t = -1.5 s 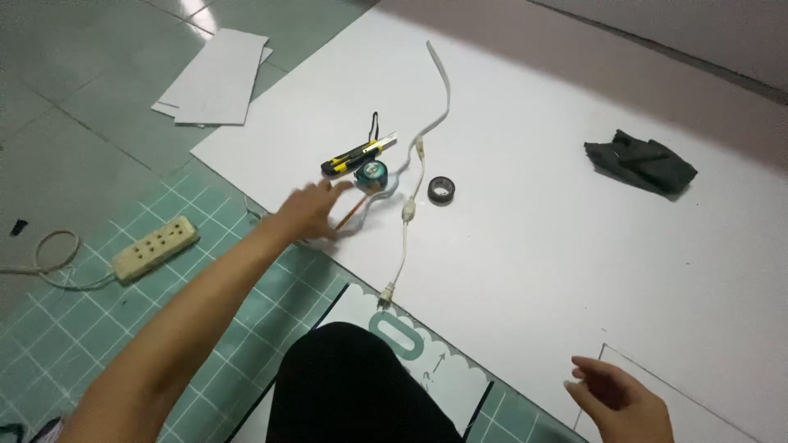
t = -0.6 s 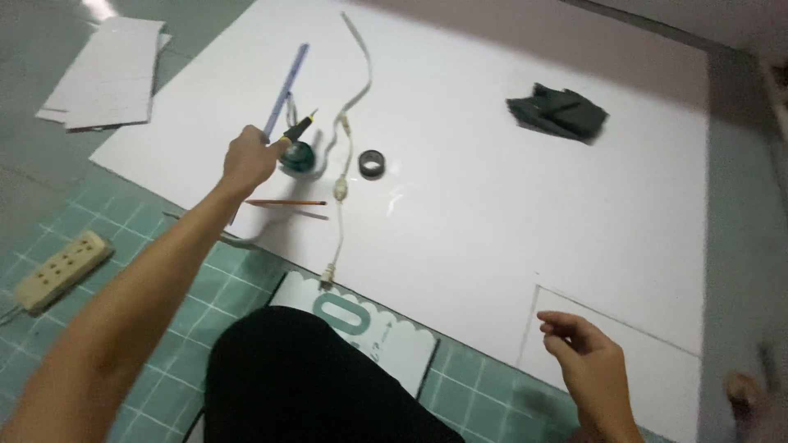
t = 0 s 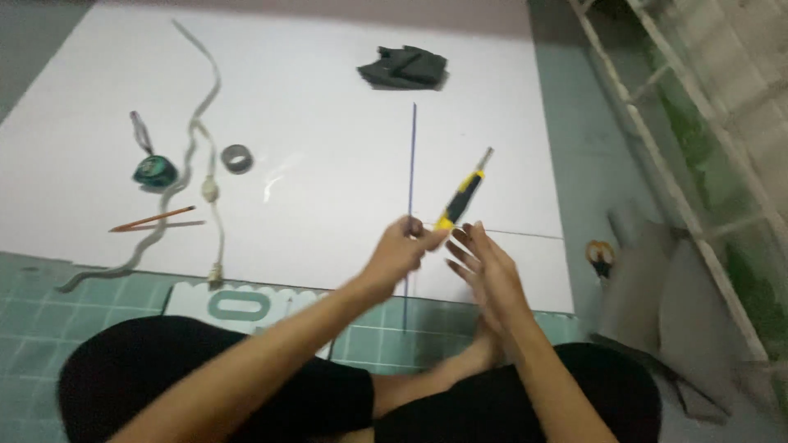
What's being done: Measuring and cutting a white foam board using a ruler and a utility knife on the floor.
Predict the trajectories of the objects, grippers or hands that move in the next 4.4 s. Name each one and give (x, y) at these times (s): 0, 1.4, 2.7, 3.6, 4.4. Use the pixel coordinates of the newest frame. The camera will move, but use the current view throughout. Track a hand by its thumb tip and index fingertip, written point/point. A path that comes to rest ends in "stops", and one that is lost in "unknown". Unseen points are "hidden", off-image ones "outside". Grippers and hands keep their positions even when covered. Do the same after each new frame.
yellow and black utility knife: (461, 201) (512, 236) (677, 320) (585, 271) (573, 264)
translucent blue ruler: (410, 219) (374, 248) (522, 174) (482, 212) (468, 260)
left hand: (449, 230)/(428, 235) (371, 225)/(396, 245) (641, 216)/(566, 196) (506, 253)/(471, 249) (473, 264)/(473, 214)
right hand: (479, 223)/(467, 226) (511, 234)/(488, 220) (659, 338)/(626, 330) (581, 281)/(556, 266) (570, 262)/(561, 267)

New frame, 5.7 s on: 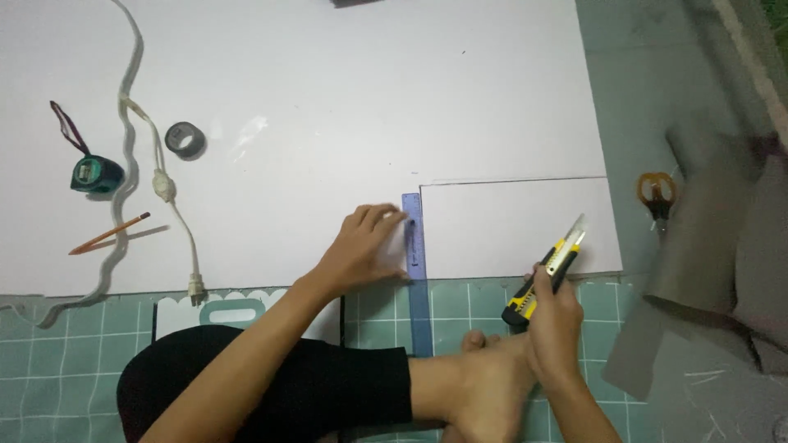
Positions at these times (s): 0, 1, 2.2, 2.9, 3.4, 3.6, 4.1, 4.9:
yellow and black utility knife: (545, 276) (533, 281) (449, 253) (423, 244) stops
right hand: (542, 271)/(530, 274) (524, 289)/(519, 279) (442, 256)/(455, 238) (416, 249)/(436, 229) (406, 252)/(435, 232) stops

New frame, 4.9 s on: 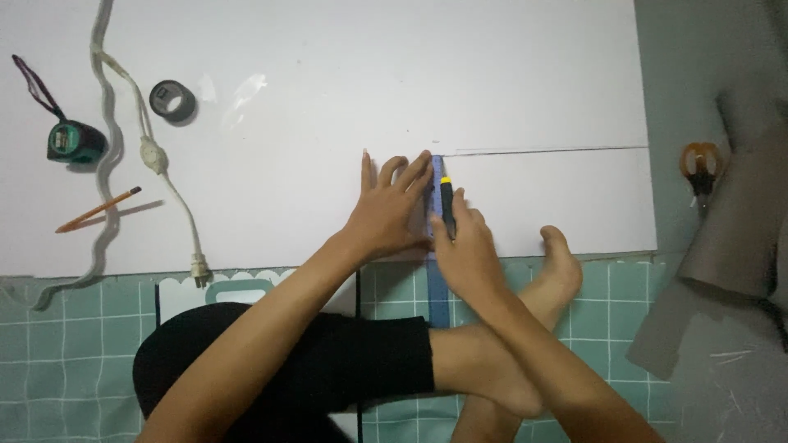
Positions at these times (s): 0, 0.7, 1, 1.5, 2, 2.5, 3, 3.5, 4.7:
yellow and black utility knife: (448, 213) (448, 212) (446, 215) (449, 221) (450, 226) (452, 241) (454, 244) (458, 241) (456, 259)
right hand: (436, 216)/(460, 193) (433, 217)/(458, 194) (433, 220)/(458, 197) (435, 230)/(459, 204) (437, 234)/(459, 209) (439, 250)/(460, 223) (439, 251)/(459, 224) (445, 251)/(460, 230) (444, 269)/(460, 247)

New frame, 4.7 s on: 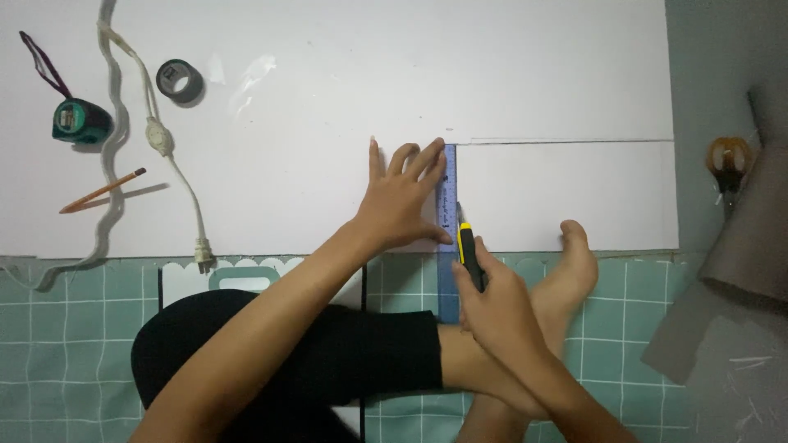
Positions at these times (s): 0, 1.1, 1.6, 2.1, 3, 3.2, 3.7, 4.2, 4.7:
yellow and black utility knife: (472, 258) (481, 278) (482, 288) (482, 294) (495, 220) (490, 196) (479, 196) (478, 232) (479, 261)
right hand: (459, 267)/(475, 245) (467, 287)/(484, 271) (471, 295)/(467, 310) (471, 300)/(469, 307) (483, 231)/(493, 221) (477, 204)/(493, 187) (469, 202)/(485, 188) (466, 239)/(484, 223) (463, 274)/(482, 254)

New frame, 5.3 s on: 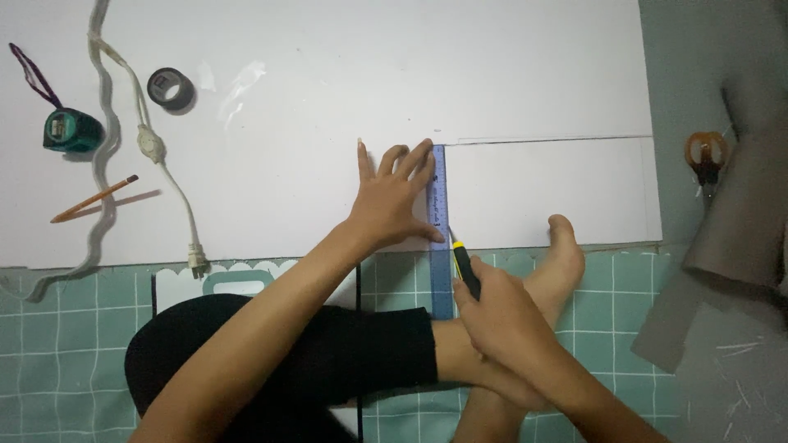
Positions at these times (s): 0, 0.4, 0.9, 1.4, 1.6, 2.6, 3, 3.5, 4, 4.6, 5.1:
yellow and black utility knife: (470, 277) (469, 289) (471, 292) (478, 292) (483, 279) (470, 197) (469, 191) (465, 188) (463, 209) (464, 242) (465, 258)
right hand: (456, 288)/(474, 271) (462, 297)/(468, 290) (465, 301)/(468, 296) (468, 302)/(479, 281) (473, 289)/(485, 282) (463, 197)/(474, 189) (462, 193)/(475, 183) (458, 191)/(474, 178) (453, 214)/(469, 203) (459, 252)/(474, 234) (457, 273)/(471, 255)

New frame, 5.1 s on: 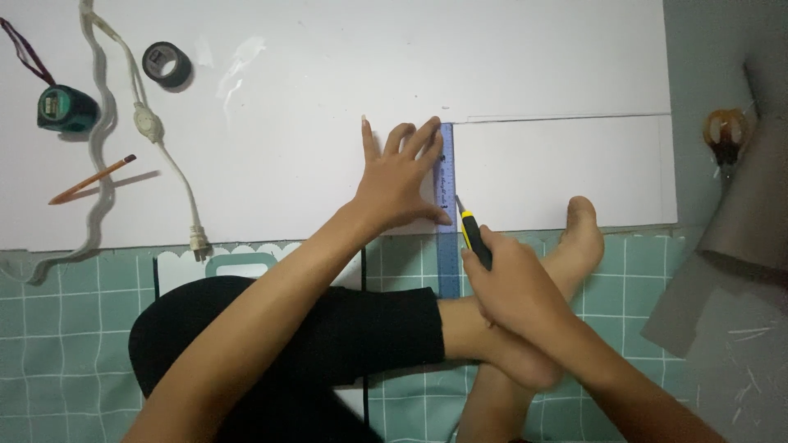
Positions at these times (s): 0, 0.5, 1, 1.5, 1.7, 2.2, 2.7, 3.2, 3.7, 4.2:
yellow and black utility knife: (479, 246) (484, 255) (487, 261) (496, 266) (517, 248) (479, 170) (472, 166) (483, 208) (486, 254) (498, 285)
right hand: (470, 262)/(485, 243) (475, 263)/(488, 250) (478, 267)/(494, 257) (478, 274)/(489, 272) (504, 237)/(510, 232) (470, 168)/(468, 186) (463, 171)/(480, 158) (472, 206)/(476, 207) (478, 254)/(487, 248) (485, 279)/(493, 302)

